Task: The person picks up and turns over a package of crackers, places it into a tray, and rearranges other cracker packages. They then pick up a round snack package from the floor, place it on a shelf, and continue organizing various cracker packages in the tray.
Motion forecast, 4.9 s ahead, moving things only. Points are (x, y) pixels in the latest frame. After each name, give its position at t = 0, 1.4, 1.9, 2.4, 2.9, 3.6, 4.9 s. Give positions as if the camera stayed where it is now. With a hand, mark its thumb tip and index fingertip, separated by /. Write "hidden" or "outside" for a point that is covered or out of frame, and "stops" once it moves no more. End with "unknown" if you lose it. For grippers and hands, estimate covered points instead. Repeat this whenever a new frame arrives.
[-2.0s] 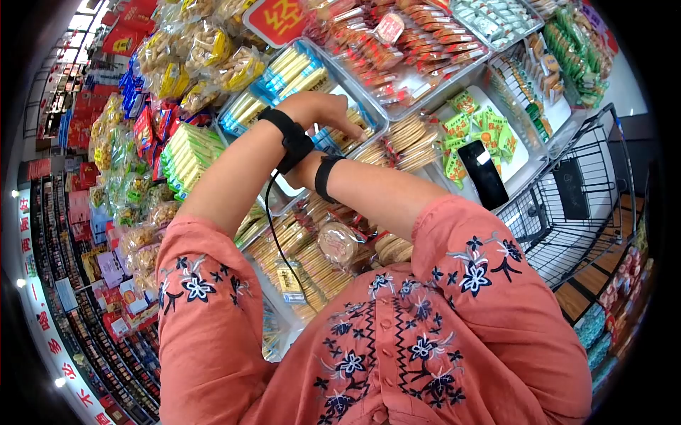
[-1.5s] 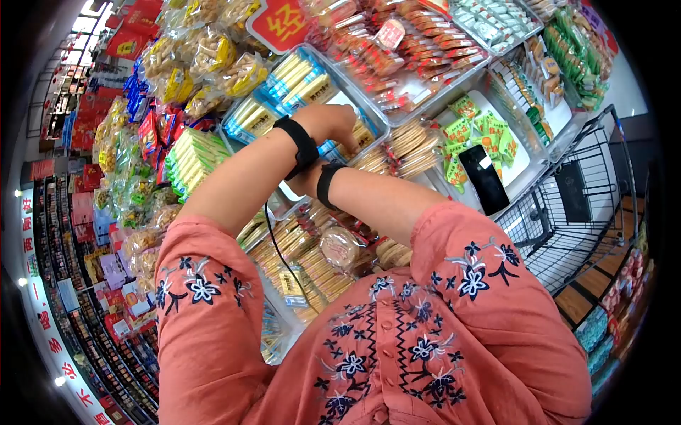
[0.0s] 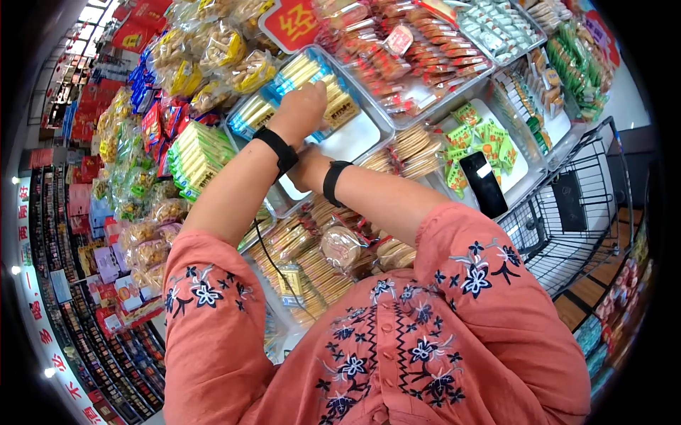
left hand: (325, 124)/(318, 96) (274, 135)/(235, 109) (245, 139)/(224, 128) (283, 186)/(263, 174) (279, 297)/(270, 290) (230, 364)/(226, 361) (239, 367)/(234, 362)
right hand: (299, 173)/(292, 164) (302, 171)/(300, 165) (304, 173)/(301, 165) (305, 176)/(301, 163) (284, 246)/(282, 221) (267, 348)/(268, 333) (247, 341)/(250, 330)

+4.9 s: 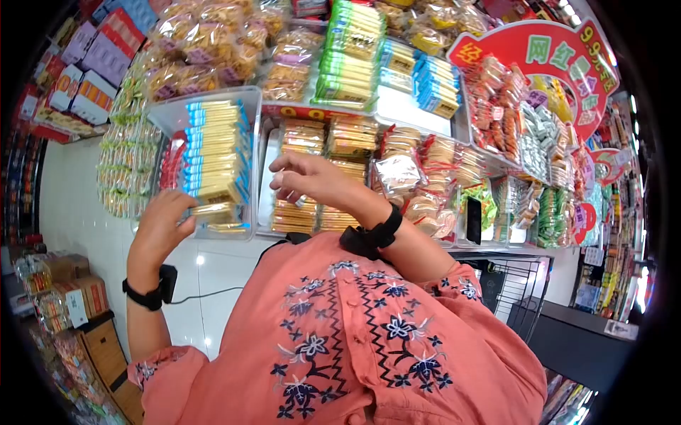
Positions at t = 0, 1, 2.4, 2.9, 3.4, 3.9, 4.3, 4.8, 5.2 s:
blue-edged soda cracker pack: (213, 209) (256, 146) (277, 141) (282, 147) (279, 139) (291, 141) (320, 152) (389, 215) (385, 294)
wire shopping cart: (513, 292) (513, 292) (513, 292) (513, 292) (513, 292) (513, 292) (513, 292) (513, 292) (459, 299)
left hand: (190, 218)/(191, 205) (233, 168)/(237, 160) (193, 142)/(195, 139) (245, 152)/(265, 149) (246, 153)/(234, 132) (261, 157)/(254, 138) (295, 158)/(288, 141) (377, 201)/(373, 182) (386, 272)/(384, 272)
right hand: (279, 176)/(273, 172) (270, 148)/(262, 152) (298, 142)/(291, 143) (304, 140)/(283, 130) (314, 140)/(294, 131) (419, 129)/(405, 119) (441, 159)/(430, 150) (476, 229)/(465, 218) (418, 299)/(420, 295)

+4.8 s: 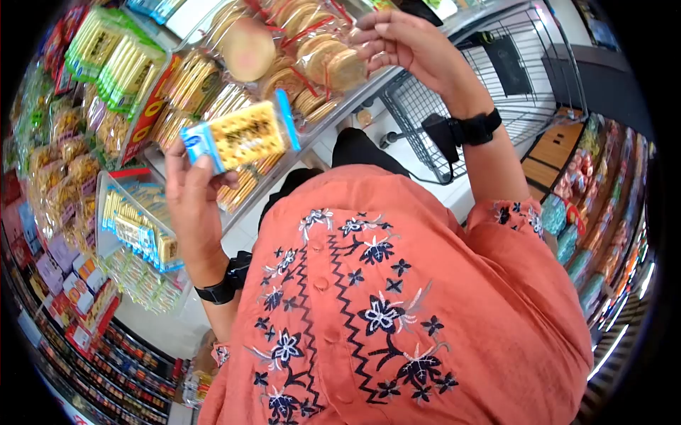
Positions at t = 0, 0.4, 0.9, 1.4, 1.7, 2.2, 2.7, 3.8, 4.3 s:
blue-edged soda cracker pack: (244, 135) (359, 183) (387, 188) (385, 175) (385, 172) (375, 173) (380, 175) (376, 183) (393, 144)
round snack in clear red-trimmed wrapper: (364, 117) (364, 117) (364, 117) (364, 117) (364, 117) (364, 117) (358, 111) (382, 129) (407, 181)
wire shopping cart: (490, 85) (472, 101) (454, 102) (443, 94) (447, 116) stops
left hand: (201, 155)/(194, 132) (335, 163)/(338, 160) (374, 174)/(372, 173) (377, 162)/(375, 163) (383, 158)/(381, 161) (345, 126)/(338, 121) (352, 118)/(345, 104) (366, 142)/(362, 136) (377, 192)/(386, 181)
right hand: (384, 24)/(359, 24) (418, 140)/(420, 132) (409, 155)/(414, 148) (425, 144)/(431, 133) (385, 172)/(387, 170) (378, 171)/(373, 172) (383, 174)/(380, 174) (379, 182)/(374, 183) (403, 162)/(390, 156)

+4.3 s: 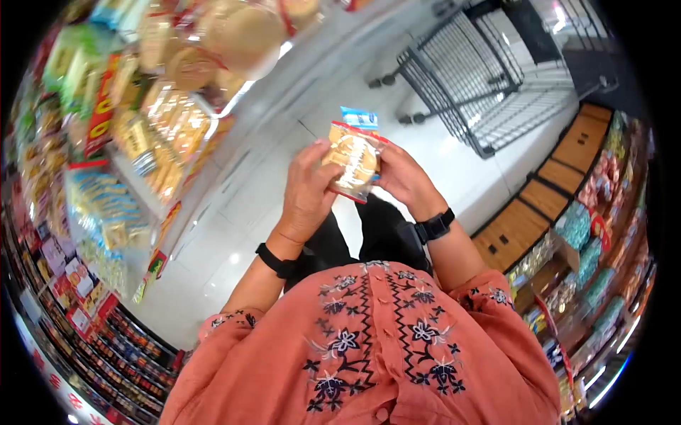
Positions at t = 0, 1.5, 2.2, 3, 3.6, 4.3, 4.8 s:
blue-edged soda cracker pack: (361, 120) (179, 42) (96, 92) (88, 123) (64, 157) (66, 141) (70, 135)
round snack in clear red-trimmed wrapper: (354, 161) (163, 103) stops
left hand: (334, 183)/(339, 166) (144, 157)/(133, 161) (105, 150)/(108, 147) (71, 158)/(83, 142) (47, 192)/(54, 175) (49, 178)/(58, 165) (51, 183)/(58, 173)
right hand: (375, 144)/(360, 138) (158, 32)/(157, 40) (68, 88)/(79, 90) (72, 134)/(82, 124) (45, 156)/(52, 155) (44, 127)/(50, 130) (49, 120)/(56, 124)

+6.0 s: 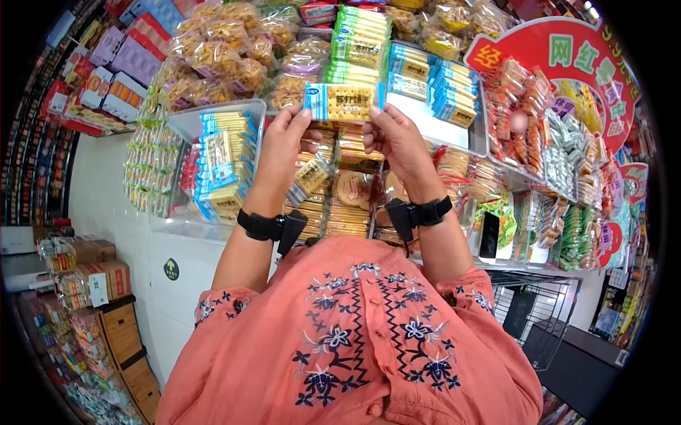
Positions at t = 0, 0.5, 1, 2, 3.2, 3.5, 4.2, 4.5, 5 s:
blue-edged soda cracker pack: (344, 103) (353, 89) (355, 86) (355, 86) (355, 86) (355, 86) (355, 86) hidden hidden
blue-edged soda cracker pack: (217, 157) (217, 157) (217, 157) (217, 158) (232, 129) (269, 121) (308, 102) (345, 83) (354, 83)
left hand: (307, 110)/(314, 111) (323, 91)/(318, 87) (320, 101)/(311, 93) (237, 180)/(204, 162) (201, 128)/(230, 124) (233, 112)/(260, 110) (280, 95)/(278, 91) (324, 74)/(314, 63) (312, 77)/(306, 64)
right hand: (377, 109)/(367, 111) (380, 102)/(374, 103) (384, 102)/(386, 99) (318, 146)/(313, 143) (265, 110)/(266, 103) (303, 101)/(298, 101) (343, 109)/(341, 110) (379, 91)/(375, 95) (397, 93)/(395, 95)

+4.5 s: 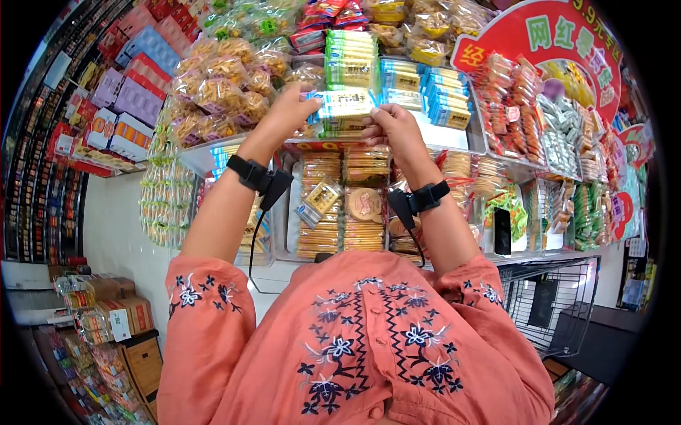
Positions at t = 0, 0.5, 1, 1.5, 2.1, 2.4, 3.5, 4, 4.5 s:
blue-edged soda cracker pack: hidden hidden (240, 233) (240, 233) (243, 233) (235, 206) (290, 168) (314, 137) (358, 94)
left hand: (322, 100)/(311, 90) (311, 104)/(304, 92) (211, 164)/(212, 164) (234, 225)/(229, 219) (235, 235)/(233, 225) (227, 205)/(226, 200) (274, 158)/(278, 156) (289, 148)/(288, 130) (337, 82)/(336, 83)
right hand: (374, 108)/(371, 112) (391, 108)/(390, 109) (344, 133)/(338, 135) (321, 157)/(318, 159) (314, 166)/(313, 168) (299, 173)/(297, 172) (324, 152)/(319, 156) (348, 138)/(342, 126) (400, 105)/(395, 100)

